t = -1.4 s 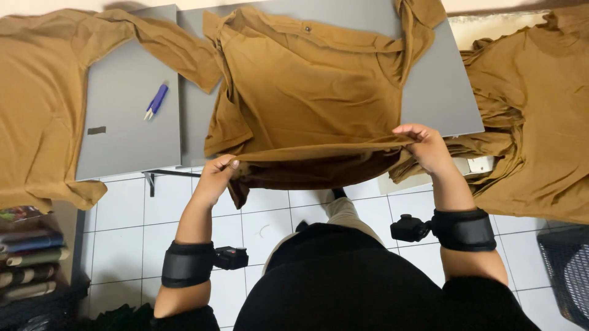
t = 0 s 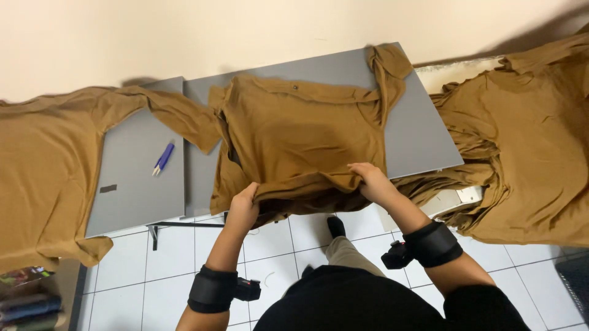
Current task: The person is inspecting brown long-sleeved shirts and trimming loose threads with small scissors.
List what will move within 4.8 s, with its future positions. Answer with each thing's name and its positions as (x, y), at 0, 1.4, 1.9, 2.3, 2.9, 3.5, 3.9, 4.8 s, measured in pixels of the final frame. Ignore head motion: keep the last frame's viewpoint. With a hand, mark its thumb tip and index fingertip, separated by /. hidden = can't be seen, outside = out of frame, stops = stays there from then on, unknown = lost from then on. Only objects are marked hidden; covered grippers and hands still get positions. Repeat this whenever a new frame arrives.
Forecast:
brown long-sleeved shirt: (302, 143) (309, 154) (309, 171) (311, 171) (312, 173) (312, 183) (311, 191) (314, 173)
left hand: (255, 199)/(262, 186) (270, 181)/(278, 166) (295, 179)/(300, 164) (294, 176)/(298, 159) (295, 174)/(300, 169) (297, 192)/(300, 177) (293, 178)/(306, 169) (231, 201)/(233, 191)
right hand: (365, 183)/(350, 171) (334, 191)/(331, 162) (337, 193)/(330, 162) (337, 172)/(327, 154) (333, 165)/(324, 150) (341, 175)/(325, 161) (324, 164)/(336, 146) (416, 71)/(403, 91)

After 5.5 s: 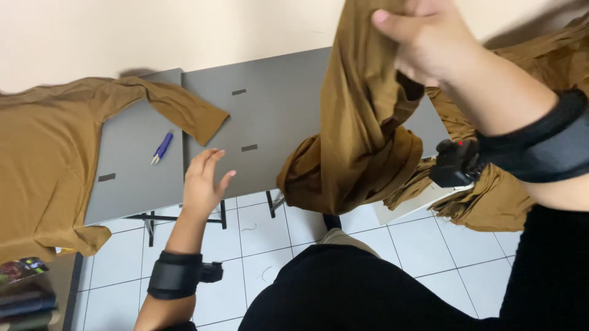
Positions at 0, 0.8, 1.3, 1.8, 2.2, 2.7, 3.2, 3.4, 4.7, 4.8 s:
brown long-sleeved shirt: (354, 129) (323, 110) (295, 111) (231, 46) (311, 155) (309, 150) (310, 148) (308, 149) (304, 28) (307, 60)
left hand: (236, 178)/(222, 156) (235, 192)/(246, 182) (139, 126)/(147, 115) (62, 44)/(80, 36) (202, 194)/(203, 187) (220, 218)/(207, 217) (170, 209)/(178, 201) (166, 200)/(177, 203) (84, 63)/(98, 63) (95, 103)/(105, 104)

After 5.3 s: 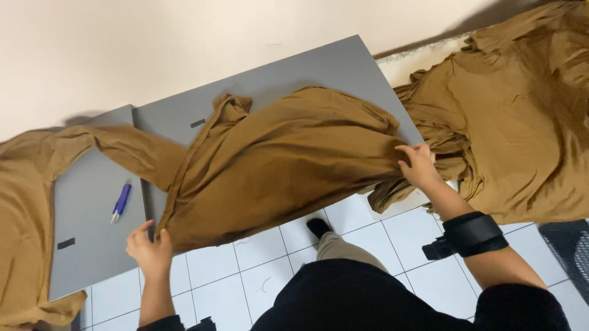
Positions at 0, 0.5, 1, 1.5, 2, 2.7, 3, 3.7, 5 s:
brown long-sleeved shirt: (281, 165) (277, 165) (283, 161) (293, 163) (299, 156) (282, 156) (281, 162) (286, 167) (290, 164)
left hand: (166, 231)/(154, 224) (297, 209)/(297, 208) (309, 185)/(304, 184) (307, 174)/(306, 172) (316, 179)/(308, 179) (301, 191)/(305, 178) (303, 198)/(302, 174) (292, 187)/(289, 168) (288, 176)/(285, 178)
right hand: (398, 161)/(395, 148) (354, 192)/(346, 186) (354, 197)/(348, 195) (348, 209)/(334, 192) (353, 203)/(351, 200) (329, 184)/(326, 184) (327, 192)/(329, 185) (354, 183)/(349, 181) (322, 188)/(315, 185)

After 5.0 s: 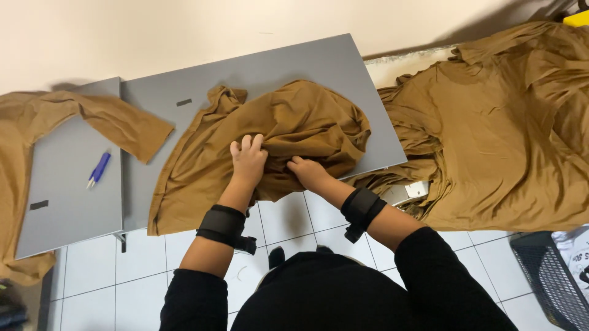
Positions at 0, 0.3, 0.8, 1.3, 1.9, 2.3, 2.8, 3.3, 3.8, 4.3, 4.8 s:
left hand: (264, 154)/(260, 155) (275, 170)/(273, 166) (242, 128)/(242, 131) (231, 142)/(221, 133) (170, 164)/(157, 157) (262, 180)/(266, 174) (285, 190)/(284, 194) (280, 182)/(284, 182) (261, 164)/(260, 146) (267, 183)/(264, 147) (267, 154)/(260, 140)
right hand: (296, 170)/(290, 167) (297, 162)/(293, 161) (299, 155)/(290, 152) (318, 131)/(315, 122) (377, 126)/(378, 116) (316, 173)/(312, 169) (318, 164)/(314, 158) (299, 173)/(302, 173) (304, 168)/(301, 162) (312, 164)/(310, 151) (317, 190)/(319, 186)

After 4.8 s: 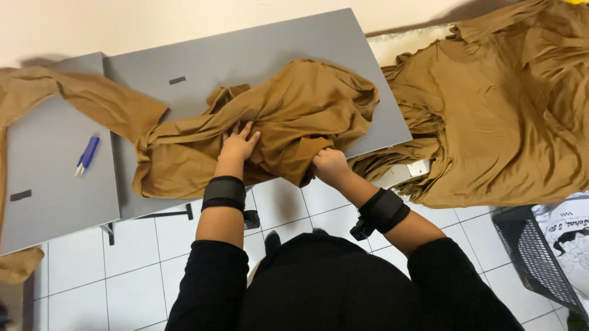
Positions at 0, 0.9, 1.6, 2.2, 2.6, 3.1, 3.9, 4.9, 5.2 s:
brown long-sleeved shirt: (269, 127) (253, 129) (259, 125) (255, 128) (254, 130) (253, 129) (252, 126) (259, 134) (258, 134)
left hand: (261, 135)/(253, 120) (230, 118)/(215, 107) (302, 164)/(303, 130) (294, 176)/(286, 132) (294, 179)/(285, 131) (295, 179)/(286, 131) (293, 177)/(285, 130) (330, 171)/(335, 166) (336, 174)/(338, 176)
right hand: (314, 171)/(316, 167) (379, 181)/(380, 181) (348, 171)/(345, 164) (346, 177)/(345, 174) (345, 162)/(344, 156) (336, 161)/(336, 156) (349, 184)/(354, 182) (347, 181)/(350, 176) (350, 175)/(353, 174)

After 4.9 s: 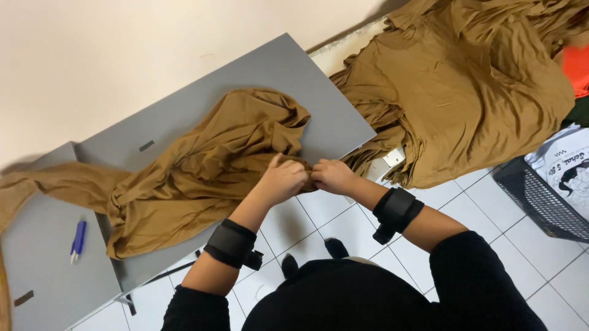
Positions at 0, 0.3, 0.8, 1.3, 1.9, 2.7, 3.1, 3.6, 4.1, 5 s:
brown long-sleeved shirt: (219, 167) (216, 168) (215, 167) (207, 166) (212, 166) (213, 170) (209, 169) (205, 174) (203, 172) (207, 155)
left hand: (296, 182)/(300, 176) (302, 183)/(304, 185) (248, 187)/(246, 183) (264, 187)/(260, 175) (279, 181)/(275, 180) (271, 207)/(257, 200) (252, 221)/(244, 213) (172, 273)/(159, 290) (209, 300)/(198, 298) (236, 231)/(232, 231)
right hand: (317, 187)/(317, 181) (315, 181)/(318, 179) (326, 160)/(330, 159) (286, 181)/(282, 172) (283, 158)/(281, 160) (276, 180)/(261, 173) (264, 188)/(251, 183) (271, 181)/(245, 184) (264, 185)/(242, 182) (255, 207)/(245, 195)

